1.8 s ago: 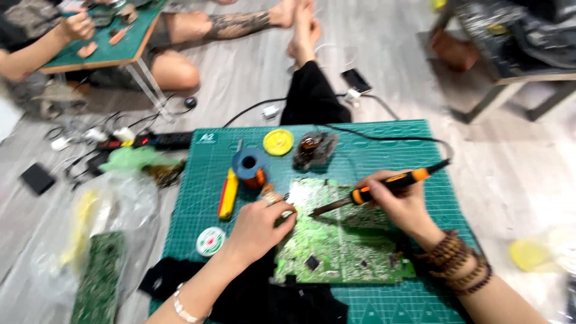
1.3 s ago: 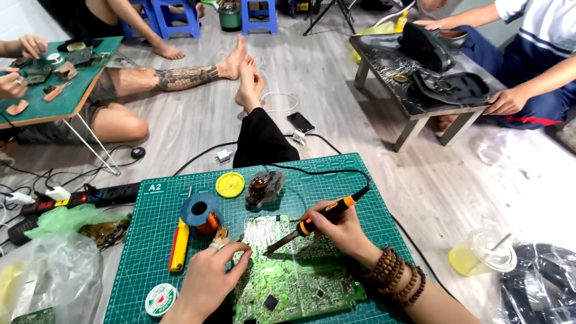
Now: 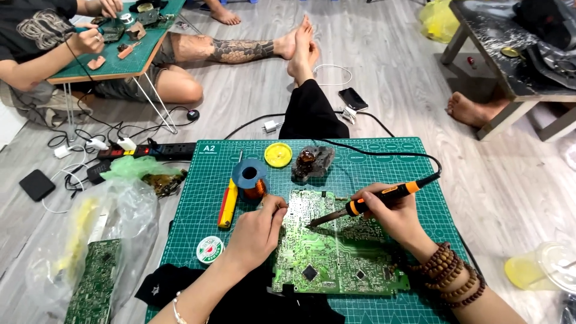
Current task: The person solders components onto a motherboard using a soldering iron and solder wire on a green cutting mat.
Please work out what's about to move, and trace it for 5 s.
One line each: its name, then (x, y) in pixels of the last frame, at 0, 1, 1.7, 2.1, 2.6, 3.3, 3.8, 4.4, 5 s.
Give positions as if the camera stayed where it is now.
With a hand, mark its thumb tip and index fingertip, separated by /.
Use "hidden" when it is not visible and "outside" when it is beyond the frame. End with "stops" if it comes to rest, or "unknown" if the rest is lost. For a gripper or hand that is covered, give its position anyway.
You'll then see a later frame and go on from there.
black and orange soldering iron: (363, 204) (367, 204) (374, 192) (363, 187) stops
left hand: (281, 212)/(282, 207) (281, 217)/(281, 217) (281, 219)/(280, 216) (286, 221)/(285, 218) (287, 222)/(287, 220) (287, 222)/(283, 222) (288, 223)/(284, 224) (293, 225)/(288, 227) (284, 219)/(283, 217)
right hand: (364, 198)/(357, 197) (368, 195)/(361, 197) (379, 181)/(370, 184) (366, 188)/(360, 175) stops

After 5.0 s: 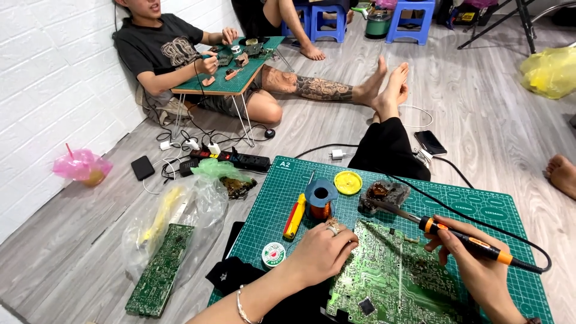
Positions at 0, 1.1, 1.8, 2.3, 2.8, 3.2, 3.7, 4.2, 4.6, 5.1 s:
left hand: (354, 244)/(352, 242) (355, 251)/(356, 249) (359, 254)/(358, 253) (355, 251)/(354, 248) (357, 254)/(352, 257) (360, 257)/(356, 258) (356, 250)/(352, 248) (354, 258)/(349, 252) (350, 265)/(348, 264) (349, 261)/(347, 257)
right hand: (441, 235)/(437, 217) (447, 233)/(439, 218) (448, 232)/(440, 220) (450, 231)/(441, 221) (452, 231)/(442, 221) (450, 231)/(441, 222) stops

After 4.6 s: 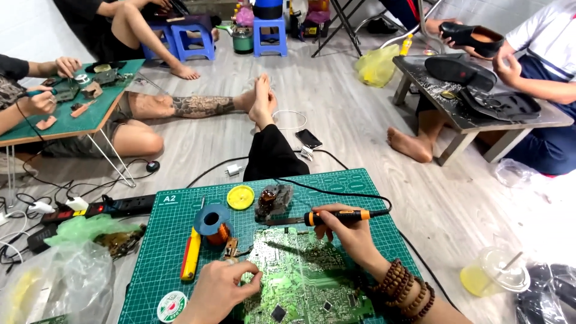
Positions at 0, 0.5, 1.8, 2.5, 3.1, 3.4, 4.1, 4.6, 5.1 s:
black and orange soldering iron: (320, 218) (320, 219) (329, 216) (336, 210) (349, 219) (348, 219) (342, 226) (337, 227) (328, 231)
left hand: (255, 279)/(253, 280) (253, 275)/(249, 273) (243, 265)/(249, 258) (246, 265)/(246, 263) (242, 260)/(241, 258) (240, 260)/(240, 256) (249, 264)/(248, 261) stops
right hand: (322, 216)/(313, 210) (321, 218)/(313, 212) (334, 211)/(325, 209) (341, 202)/(335, 204) (357, 201)/(350, 210) (352, 201)/(346, 204) (346, 208)/(342, 221) (343, 210)/(338, 218) (331, 218)/(326, 224)

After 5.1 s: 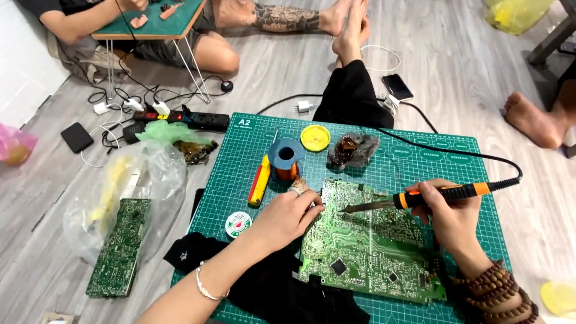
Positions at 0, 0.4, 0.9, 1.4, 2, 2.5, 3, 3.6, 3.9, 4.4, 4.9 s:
right hand: (423, 185)/(413, 191) (416, 186)/(408, 189) (414, 186)/(406, 189) (413, 187)/(406, 188) (414, 186)/(403, 191) (412, 187)/(401, 193) (413, 185)/(402, 192) (415, 184)/(404, 189) (417, 183)/(407, 187) (415, 184)/(404, 189) (414, 186)/(402, 191)

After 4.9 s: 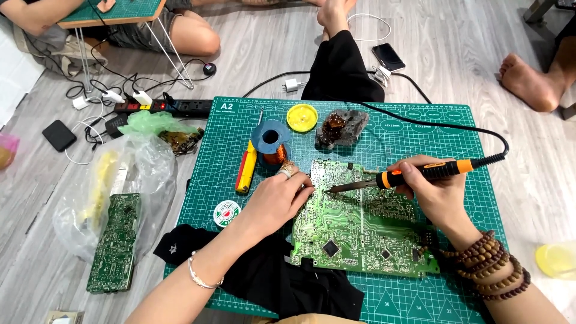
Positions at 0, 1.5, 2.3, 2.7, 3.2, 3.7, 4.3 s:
black and orange soldering iron: (396, 177) (396, 178) (396, 178) (396, 179) (401, 175) (428, 166) (419, 170)
right hand: (403, 163)/(392, 169) (402, 164)/(393, 169) (403, 164)/(393, 170) (403, 164)/(394, 169) (410, 160)/(399, 169) (441, 146)/(426, 158) (431, 149)/(417, 165)

